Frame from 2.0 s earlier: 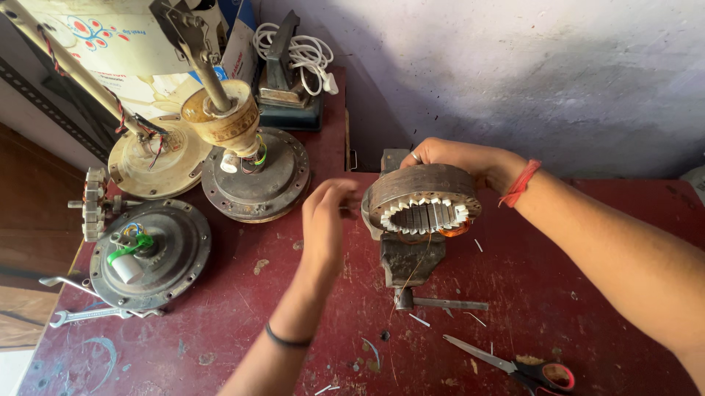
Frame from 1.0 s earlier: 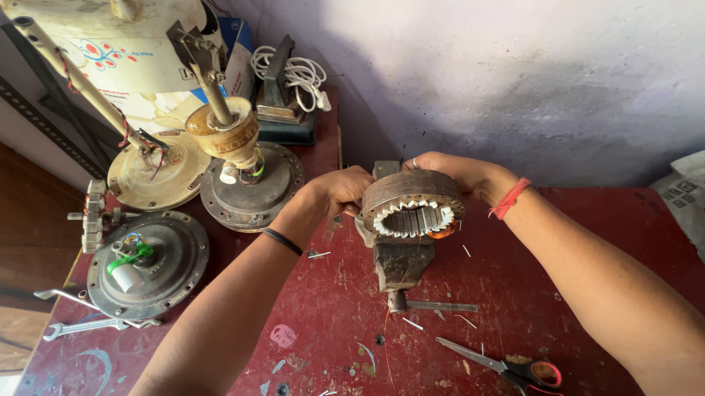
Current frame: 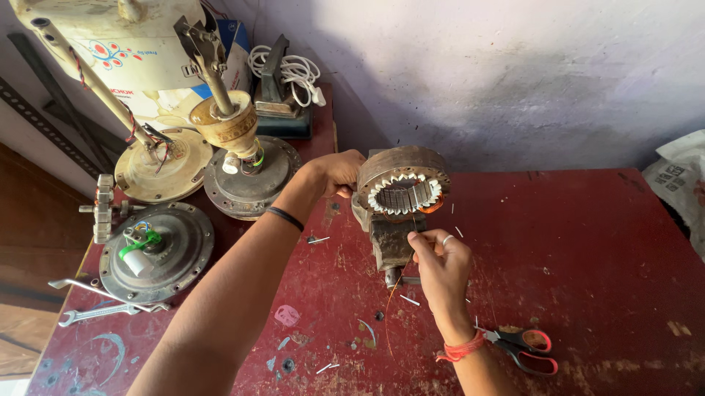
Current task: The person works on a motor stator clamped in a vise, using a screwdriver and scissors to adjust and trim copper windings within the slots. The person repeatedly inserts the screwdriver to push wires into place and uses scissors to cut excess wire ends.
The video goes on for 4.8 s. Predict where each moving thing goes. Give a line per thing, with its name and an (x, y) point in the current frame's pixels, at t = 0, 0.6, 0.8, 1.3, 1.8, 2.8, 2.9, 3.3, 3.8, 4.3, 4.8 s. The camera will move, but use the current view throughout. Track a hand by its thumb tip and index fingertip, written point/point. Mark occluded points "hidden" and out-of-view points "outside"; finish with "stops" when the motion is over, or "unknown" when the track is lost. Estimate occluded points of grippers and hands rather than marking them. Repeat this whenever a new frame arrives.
thin copper wire strand: (401, 273) (397, 274) (391, 275) (383, 284) (382, 282) (396, 283) (402, 285) (407, 294) (397, 287) (394, 282) (398, 279)
left hand: (379, 183)/(370, 184) (380, 188)/(369, 187) (381, 183)/(372, 185) (382, 173)/(373, 180) (381, 182)/(372, 183) (392, 185)/(396, 179) (392, 185)/(394, 180) (393, 184)/(396, 178) (392, 185)/(391, 184) (379, 171)/(389, 161) (398, 223)/(386, 175)
right hand: (413, 235)/(411, 241) (406, 238)/(406, 248) (398, 237)/(409, 232) (374, 218)/(387, 220) (378, 219)/(384, 220) (387, 229)/(392, 219) (393, 232)/(401, 220) (407, 224)/(414, 219) (393, 223)/(393, 223) (388, 236)/(389, 231) (397, 247)/(399, 237)

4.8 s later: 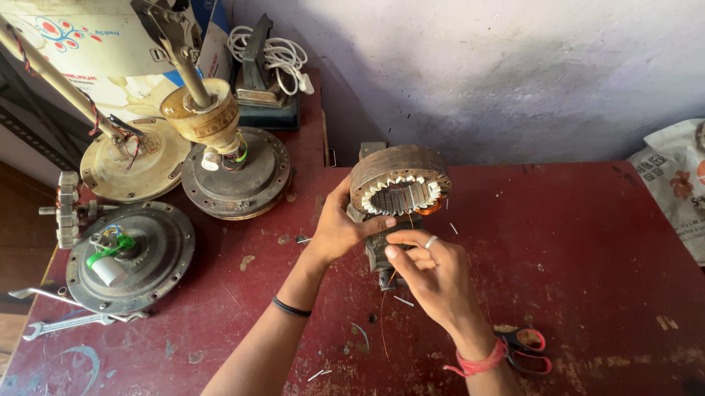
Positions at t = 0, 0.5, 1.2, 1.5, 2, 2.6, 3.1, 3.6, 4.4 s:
left hand: (395, 224)/(382, 170) (397, 223)/(384, 175) (395, 213)/(384, 172) (390, 210)/(381, 170) (387, 212)/(379, 168) (393, 219)/(381, 169) (388, 215)/(380, 173) (390, 212)/(381, 177) (367, 221)/(378, 180)
right hand: (393, 250)/(395, 239) (432, 208)/(440, 150) (408, 215)/(400, 181) (398, 207)/(400, 178) (404, 210)/(408, 186) (400, 218)/(431, 163) (398, 211)/(409, 175) (394, 214)/(402, 181) (382, 230)/(393, 220)

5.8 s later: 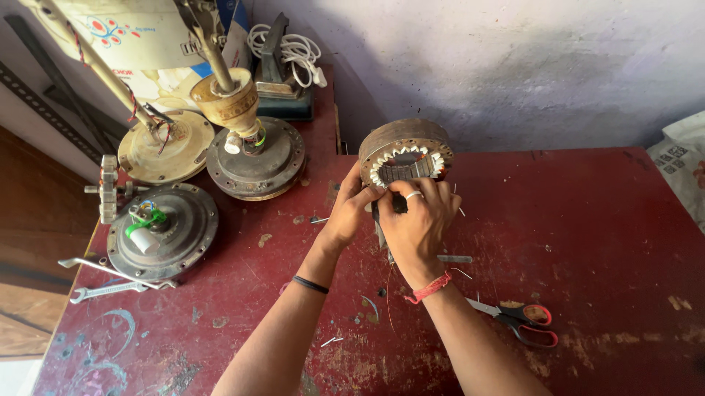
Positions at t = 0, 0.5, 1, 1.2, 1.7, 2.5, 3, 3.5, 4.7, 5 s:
thin copper wire strand: (391, 268) (391, 267) (392, 266) (392, 267) (390, 269) (402, 271) (405, 258) (399, 254) stops
left hand: (381, 188)/(385, 160) (382, 187)/(387, 163) (372, 190)/(382, 163) (376, 189)/(384, 163) (374, 188)/(383, 161) (398, 191)/(388, 160) (403, 191)/(390, 157) (401, 187)/(387, 154) (392, 197)/(388, 156) (391, 195)/(387, 156)
right hand: (386, 191)/(392, 190) (386, 190)/(394, 192) (389, 192)/(398, 179) (388, 192)/(394, 184) (386, 187)/(391, 181) (400, 207)/(407, 196) (408, 187)/(456, 155) (411, 187)/(450, 145) (404, 188)/(409, 161) (402, 190)/(411, 160)

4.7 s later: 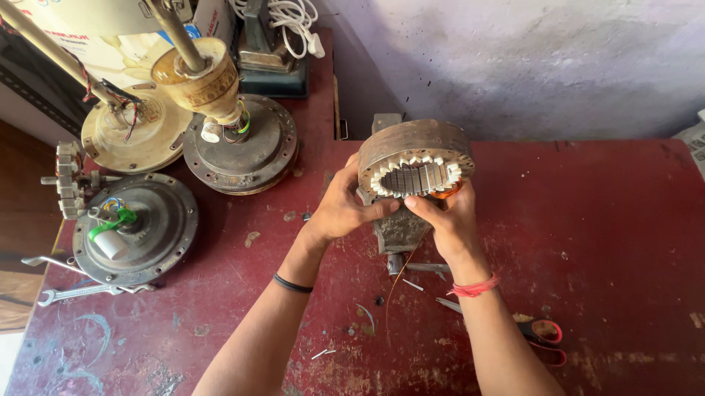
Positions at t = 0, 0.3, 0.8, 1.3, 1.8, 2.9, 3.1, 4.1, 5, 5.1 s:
thin copper wire strand: (405, 264) (405, 264) (405, 264) (405, 264) (405, 264) (406, 263) (404, 266) (401, 279) (404, 276) (407, 274)
right hand: (410, 201)/(418, 167) (408, 203)/(420, 166) (404, 208)/(417, 172) (411, 202)/(414, 170) (410, 205)/(417, 172) (437, 225)/(433, 229) (428, 219)/(425, 231) (466, 298)/(470, 286) (419, 216)/(417, 206) (421, 215)/(416, 204)

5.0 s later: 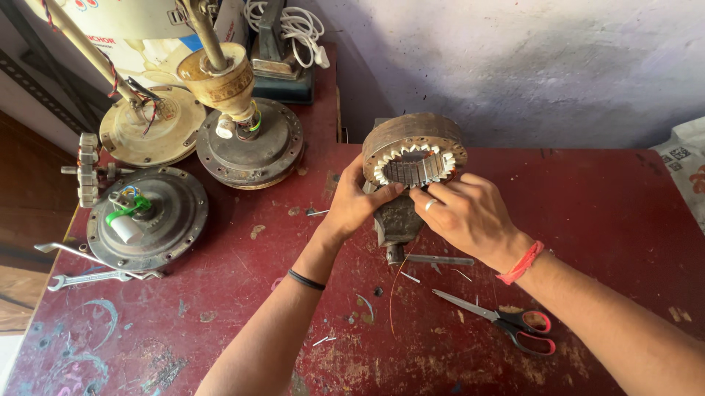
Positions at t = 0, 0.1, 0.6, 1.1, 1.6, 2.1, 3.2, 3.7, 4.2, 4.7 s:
right hand: (419, 201)/(417, 192) (421, 201)/(416, 191) (428, 202)/(416, 187) (426, 204)/(417, 189) (424, 201)/(418, 191) (444, 187)/(458, 170) (422, 188)/(422, 155) (422, 191)/(426, 159) (423, 195)/(430, 155) (418, 205)/(439, 183)

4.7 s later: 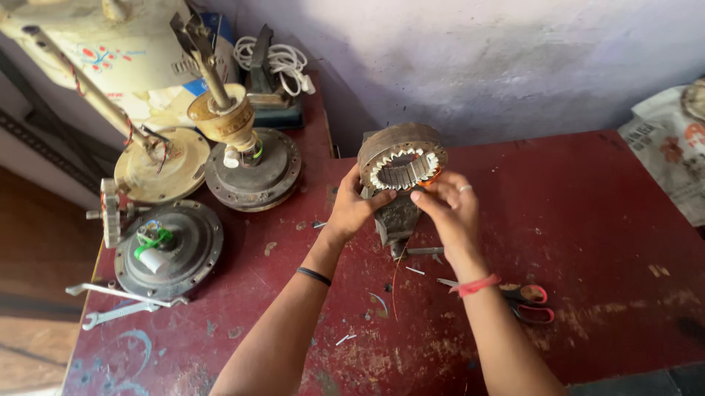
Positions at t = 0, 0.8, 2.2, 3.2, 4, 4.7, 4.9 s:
thin copper wire strand: (403, 251) (418, 249) (405, 234) (424, 256) (431, 280) (408, 274) (410, 278)
left hand: (395, 195)/(388, 165) (395, 198)/(387, 167) (409, 233)/(412, 223) (365, 206)/(347, 169) (386, 235)/(393, 242) (414, 269)/(422, 287) (418, 263)/(429, 273)
right hand: (414, 199)/(429, 178) (427, 262)/(427, 263) (490, 284)/(462, 281) (410, 180)/(414, 179) (432, 230)/(426, 234) (426, 329)/(406, 318) (401, 359)/(392, 363)

